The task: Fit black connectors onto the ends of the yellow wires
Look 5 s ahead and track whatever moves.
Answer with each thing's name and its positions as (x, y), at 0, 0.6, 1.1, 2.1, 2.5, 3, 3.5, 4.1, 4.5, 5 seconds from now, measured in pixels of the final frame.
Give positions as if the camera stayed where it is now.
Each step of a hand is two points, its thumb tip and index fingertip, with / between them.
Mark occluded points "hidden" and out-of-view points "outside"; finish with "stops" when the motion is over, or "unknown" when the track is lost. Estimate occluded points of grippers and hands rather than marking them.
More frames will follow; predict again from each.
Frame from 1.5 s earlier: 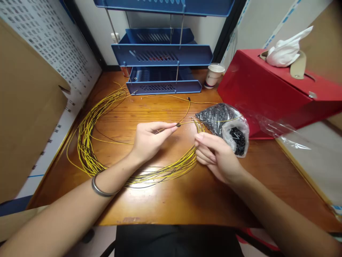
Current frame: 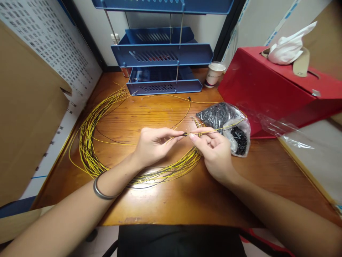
small black connector: (185, 134) (185, 135) (184, 135) (198, 124) (198, 125) (200, 124) (201, 124) (199, 125) (192, 128) (186, 132)
single yellow and black wire: (198, 133) (198, 134) (198, 134) (190, 126) (189, 127) (189, 126) (188, 125) (187, 124) (182, 126) (180, 132)
left hand: (181, 138)/(185, 137) (182, 138)/(185, 138) (182, 138)/(184, 137) (186, 139)/(178, 137) (180, 132)/(179, 136) (177, 129)/(175, 138) (174, 124)/(167, 138) (184, 136)/(171, 145) (168, 120)/(166, 140) (175, 124)/(177, 141)
right hand: (190, 135)/(190, 135) (190, 135)/(192, 136) (190, 136)/(191, 137) (198, 127)/(201, 124) (198, 126)/(203, 125) (199, 125)/(204, 124) (199, 126)/(204, 124) (199, 126)/(201, 125) (195, 129)/(195, 128) (188, 131)/(187, 131)

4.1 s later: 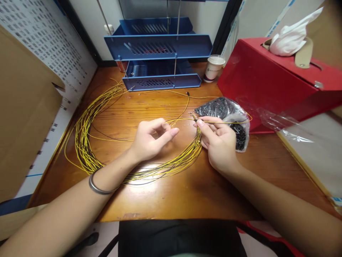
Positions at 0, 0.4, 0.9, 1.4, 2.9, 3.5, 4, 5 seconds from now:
small black connector: (197, 120) (191, 123) (184, 127) (184, 127) (188, 123) stops
single yellow and black wire: (185, 119) (181, 121) (178, 127) (176, 129) (178, 125) (177, 124) (177, 126) (177, 127)
left hand: (182, 131)/(169, 140) (165, 115)/(164, 136) (172, 119)/(175, 137) (180, 131)/(184, 128) (187, 126)/(189, 123) stops
right hand: (197, 121)/(200, 120) (193, 124)/(194, 123) (186, 127)/(185, 127) (188, 126)/(189, 127) (190, 119)/(194, 123) (191, 120)/(194, 123) (190, 119)/(193, 124) (190, 121)/(191, 123)

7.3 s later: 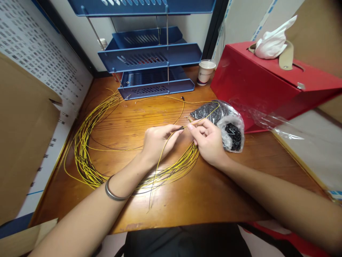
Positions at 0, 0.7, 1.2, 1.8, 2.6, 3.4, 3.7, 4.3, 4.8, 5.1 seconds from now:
single yellow and black wire: (173, 133) (161, 136) (160, 127) (173, 134) stops
left hand: (182, 132)/(183, 130) (181, 122)/(186, 134) (178, 117)/(184, 137) (184, 132)/(188, 128) stops
right hand: (187, 124)/(191, 128) (184, 128)/(188, 132) (183, 131)/(184, 134) (189, 126)/(191, 126) (185, 129)/(190, 130) (185, 127)/(190, 129) (184, 128)/(191, 129) (187, 126)/(192, 128) (190, 125)/(195, 128) (186, 127)/(190, 130)

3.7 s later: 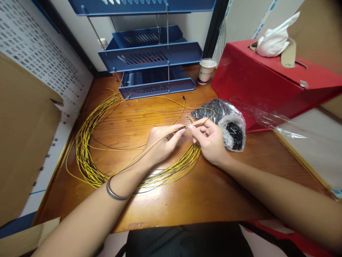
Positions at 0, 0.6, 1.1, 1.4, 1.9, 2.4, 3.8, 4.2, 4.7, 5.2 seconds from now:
right hand: (185, 127)/(192, 128) (188, 125)/(193, 127) (192, 124)/(196, 127) (187, 126)/(191, 129) stops

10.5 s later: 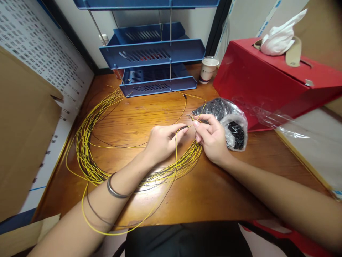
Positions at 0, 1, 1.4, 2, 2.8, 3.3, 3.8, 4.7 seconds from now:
right hand: (192, 122)/(194, 121) (192, 122)/(194, 124) (190, 122)/(193, 125) (186, 125)/(191, 128) (189, 123)/(193, 126) (188, 125)/(191, 128) (187, 126)/(189, 128) (187, 126)/(187, 128)

